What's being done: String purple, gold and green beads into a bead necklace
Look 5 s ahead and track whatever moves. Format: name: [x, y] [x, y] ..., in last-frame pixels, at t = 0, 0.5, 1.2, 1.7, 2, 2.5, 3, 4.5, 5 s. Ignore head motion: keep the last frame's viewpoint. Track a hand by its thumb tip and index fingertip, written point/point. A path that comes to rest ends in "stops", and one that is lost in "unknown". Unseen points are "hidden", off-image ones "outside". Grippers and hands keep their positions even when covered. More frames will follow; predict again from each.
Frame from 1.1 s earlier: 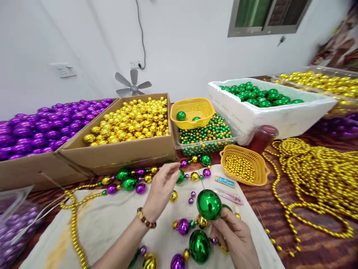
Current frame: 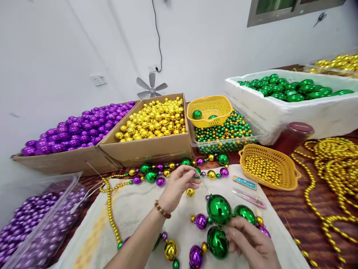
large green bead: [219, 209] [206, 212] [192, 202] [192, 203] [186, 206] [190, 206] [180, 219] [182, 222] [182, 222]
small purple bead: hidden [177, 177] [182, 185] hidden hidden hidden hidden [180, 208] [180, 208]
long beading needle: [206, 187] [190, 191] [180, 181] [201, 170] [215, 163] [246, 134] [225, 156] hidden [195, 198]
left hand: [194, 172]/[199, 172] [175, 174]/[182, 171] [181, 180]/[187, 179] [201, 190]/[206, 198] [199, 190]/[203, 200] [197, 194]/[200, 196] [179, 198]/[179, 204] [167, 117]/[167, 113] [169, 171]/[171, 161]
right hand: [229, 226]/[228, 236] [219, 226]/[217, 234] [203, 212]/[204, 196] [204, 183]/[202, 184] [205, 177]/[201, 178] [240, 154]/[239, 157] [218, 177]/[213, 177] unknown

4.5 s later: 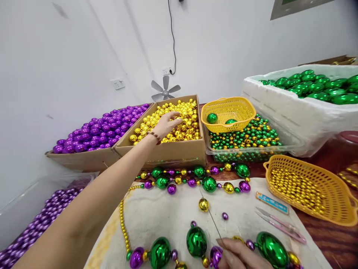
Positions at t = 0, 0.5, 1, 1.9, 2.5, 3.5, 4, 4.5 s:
gold oval bead: hidden [184, 182] [186, 178] [187, 180] [189, 193] [188, 191] [186, 187] [192, 195]
long beading needle: hidden [212, 217] [210, 223] [211, 224] [207, 219] [207, 223] [210, 227] [213, 225]
left hand: [182, 120]/[182, 115] [184, 183]/[186, 171] [181, 173]/[186, 172] [182, 175]/[186, 175] [184, 191]/[189, 183] [181, 191]/[185, 178] [182, 185]/[187, 176] [189, 194]/[193, 180]

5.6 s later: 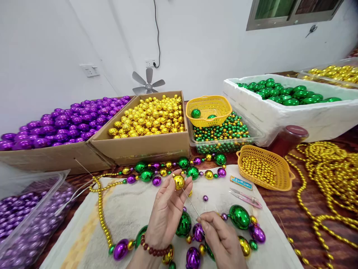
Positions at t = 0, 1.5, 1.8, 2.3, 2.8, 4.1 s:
gold oval bead: [178, 182] [177, 184] [176, 184] [180, 184] [174, 183] [191, 194]
long beading needle: [194, 206] [190, 205] [189, 205] [191, 208] [187, 211] [191, 192]
left hand: [174, 180]/[178, 170] [172, 182]/[175, 170] [173, 184]/[175, 172] [175, 182]/[180, 172] [170, 178]/[175, 171] [190, 190]/[195, 183]
right hand: [203, 221]/[199, 230] [200, 226]/[196, 235] [198, 224]/[195, 234] [202, 221]/[197, 231] [199, 234]/[193, 233] [204, 222]/[197, 219]

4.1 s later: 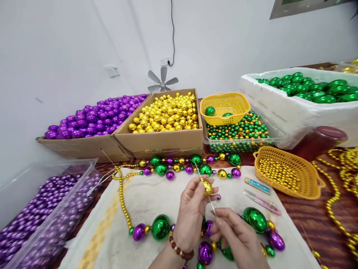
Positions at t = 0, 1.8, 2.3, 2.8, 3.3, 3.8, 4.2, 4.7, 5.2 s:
large green bead: [199, 213] [199, 213] [199, 213] [199, 213] [199, 213] [199, 213] [199, 213] [199, 213] [188, 219]
small purple bead: [209, 204] [209, 204] [209, 204] [209, 204] [209, 204] [209, 204] [209, 204] [209, 204] [171, 216]
gold oval bead: [206, 188] hidden hidden [217, 200] [211, 183] [212, 179] [205, 181] [191, 190] [174, 202]
small green bead: hidden hidden [208, 151] [196, 157] [207, 170] hidden hidden hidden [171, 194]
purple, gold and green necklace: [201, 243] [201, 243] [201, 243] [201, 243] [201, 243] [201, 243] [201, 243] [199, 241] [184, 252]
long beading needle: [205, 187] hidden hidden [206, 176] [204, 160] [231, 155] [238, 152] [228, 137] [183, 143]
left hand: [205, 184]/[210, 178] [233, 126]/[231, 123] [209, 148]/[214, 145] [194, 154]/[199, 154] [209, 165]/[215, 166] [222, 167]/[222, 176] [215, 172]/[214, 180] [201, 183]/[204, 186] [172, 186]/[176, 186]

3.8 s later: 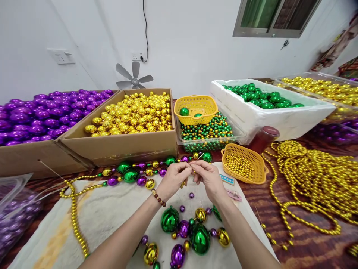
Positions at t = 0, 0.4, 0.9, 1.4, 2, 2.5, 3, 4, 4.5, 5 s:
large green bead: [170, 220] [170, 220] [170, 220] [160, 228] [150, 229] [137, 224] [131, 225] stops
small purple bead: [182, 208] [182, 208] [182, 208] [145, 224] [129, 234] [120, 232] [116, 231] stops
gold oval bead: [184, 182] [177, 185] [163, 196] [144, 212] [123, 229] [110, 235] [104, 236] stops
small green bead: hidden hidden hidden [141, 204] [114, 227] [97, 237] [90, 242] stops
purple, gold and green necklace: [179, 241] [179, 241] [165, 254] outside outside outside [153, 261] outside outside [158, 253]
long beading needle: [201, 155] [207, 153] [196, 140] [149, 148] [108, 164] [114, 172] [201, 172] hidden hidden hidden
left hand: [193, 168]/[193, 177] [187, 174]/[186, 182] [173, 188]/[176, 190] [140, 196]/[145, 196] [99, 211]/[106, 208] [85, 226]/[91, 224] [86, 232]/[92, 227] [85, 229]/[93, 224] [95, 222]/[100, 217] [99, 217]/[100, 211]
right hand: [196, 163]/[193, 164] [192, 163]/[192, 164] [191, 154]/[191, 155] [147, 164]/[146, 166] [100, 190]/[108, 187] [103, 197]/[109, 196] [199, 190]/[199, 186] outside outside outside/[178, 264]

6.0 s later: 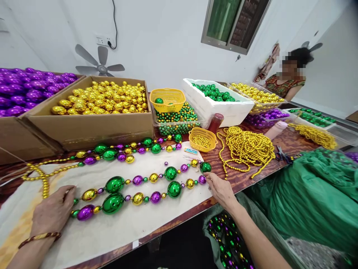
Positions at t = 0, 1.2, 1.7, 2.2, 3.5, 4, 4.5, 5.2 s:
purple, gold and green necklace: [140, 191] [137, 193] [137, 193] [137, 193] [137, 193] [120, 199] [122, 197] [106, 205]
long beading needle: [12, 155] [12, 155] [12, 155] [12, 155] [12, 155] [2, 161] outside outside
left hand: [77, 188]/[75, 189] [76, 190]/[75, 190] [75, 191]/[74, 190] [78, 189]/[76, 190] [64, 187]/[71, 187] [45, 174]/[47, 170] unknown
right hand: [208, 178]/[205, 177] [167, 162]/[168, 158] [147, 162]/[148, 157] [203, 155]/[205, 155] [84, 185]/[74, 180] [100, 166]/[102, 172] [98, 152]/[97, 158] [69, 157]/[72, 161]

